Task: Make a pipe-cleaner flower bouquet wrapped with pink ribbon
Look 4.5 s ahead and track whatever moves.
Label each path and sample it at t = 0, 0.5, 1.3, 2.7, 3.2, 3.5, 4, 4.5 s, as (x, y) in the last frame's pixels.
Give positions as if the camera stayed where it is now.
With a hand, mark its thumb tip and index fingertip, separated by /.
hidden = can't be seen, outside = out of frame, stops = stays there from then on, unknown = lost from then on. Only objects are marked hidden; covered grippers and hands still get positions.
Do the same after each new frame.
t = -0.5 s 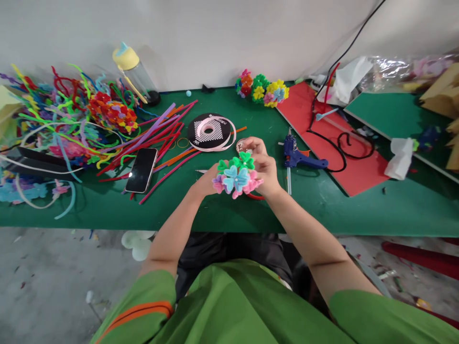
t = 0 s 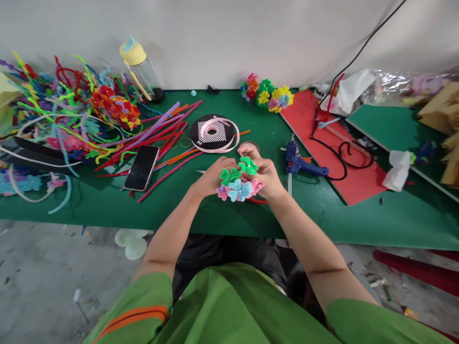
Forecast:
pink, blue and green pipe-cleaner bouquet: (239, 182) (239, 195) (241, 190) (241, 176) (231, 154) (238, 159) stops
left hand: (240, 178)/(237, 181) (235, 196)/(230, 196) (242, 197)/(227, 189) unknown
right hand: (242, 173)/(244, 175) (241, 181)/(238, 176) (240, 180)/(242, 182) (238, 165)/(236, 164) (232, 174)/(233, 169) (230, 172)/(233, 171) (236, 171)/(237, 173) (234, 170)/(236, 172)

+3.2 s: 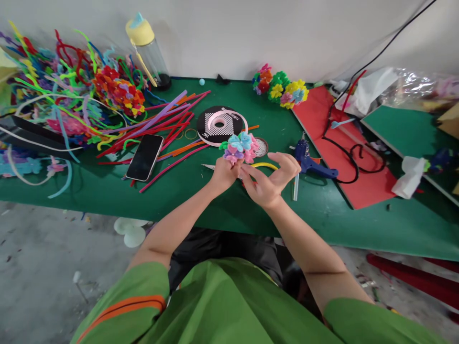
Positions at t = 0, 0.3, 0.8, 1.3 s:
pink, blue and green pipe-cleaner bouquet: (240, 149) (246, 155) stops

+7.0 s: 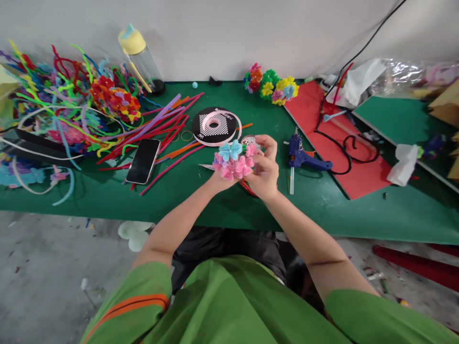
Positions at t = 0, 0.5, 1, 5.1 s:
pink, blue and green pipe-cleaner bouquet: (235, 161) (234, 161) (238, 163) (228, 154)
left hand: (249, 169)/(251, 160) (244, 176)/(252, 153) (246, 178)/(256, 160) (248, 160)/(249, 164)
right hand: (236, 166)/(243, 165) (239, 166)/(242, 157) (241, 164)/(248, 161) (227, 172)/(227, 174)

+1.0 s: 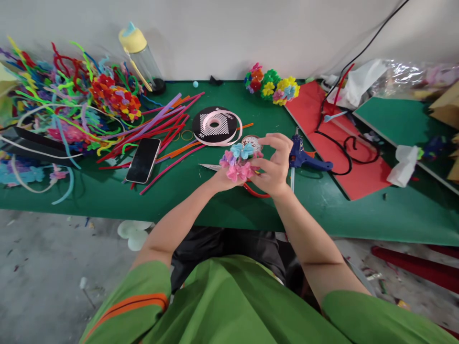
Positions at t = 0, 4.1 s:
pink, blue and green pipe-cleaner bouquet: (239, 162) (229, 154)
left hand: (246, 178)/(256, 160) (249, 160)/(249, 164)
right hand: (242, 163)/(248, 161) (227, 172)/(227, 174)

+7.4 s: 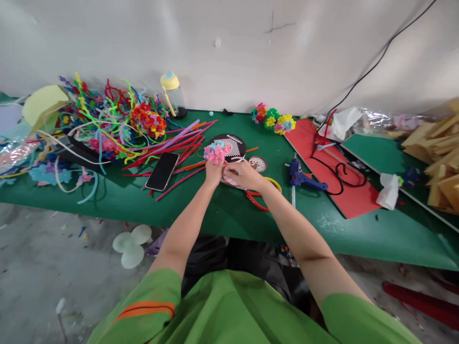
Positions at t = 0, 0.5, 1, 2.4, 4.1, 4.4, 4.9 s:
pink, blue and green pipe-cleaner bouquet: (218, 154) (212, 154) (206, 155) (205, 150) (239, 167) (245, 172) (252, 188)
pink ribbon: (231, 161) (232, 180) (231, 180) (242, 174) (263, 152) (265, 162) (250, 172)
black and white ribbon spool: (229, 146) (229, 146) (224, 142) (239, 135) stops
right hand: (227, 172)/(225, 176) (229, 158)/(224, 153) (233, 157)/(225, 149) (262, 179)/(257, 186) (264, 158)/(260, 141) (264, 164)/(261, 139) (251, 172)/(249, 144)

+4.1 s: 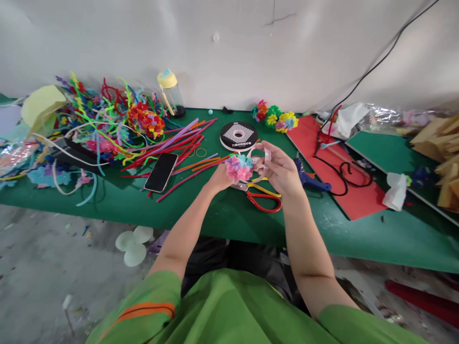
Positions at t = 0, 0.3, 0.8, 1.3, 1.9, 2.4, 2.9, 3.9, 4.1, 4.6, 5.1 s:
pink, blue and green pipe-cleaner bouquet: (239, 168) (245, 173) (252, 189) (253, 187) (253, 181) (232, 158) (234, 157) (237, 159) (238, 160) (243, 163) (246, 168)
pink ribbon: (263, 153) (265, 163) (250, 174) (246, 184) (240, 167) (228, 174) (221, 167) (220, 165) (217, 166) (218, 163) (226, 162)
left hand: (243, 171)/(242, 172) (239, 175)/(238, 179) (243, 183)/(244, 184) (242, 181)/(240, 178) (240, 180)/(240, 176) (229, 167)/(231, 167) (234, 169)/(239, 168) (237, 162)/(245, 174) (234, 164)/(249, 170) (239, 159)/(239, 176) (242, 168)/(237, 182)
right hand: (264, 160)/(260, 141) (264, 166)/(260, 140) (250, 175)/(248, 145) (248, 175)/(241, 158) (259, 159)/(259, 147) (239, 186)/(235, 183) (240, 170)/(237, 171) (240, 169)/(241, 171) (241, 169)/(243, 171) (241, 171)/(245, 173) (244, 174)/(252, 179)

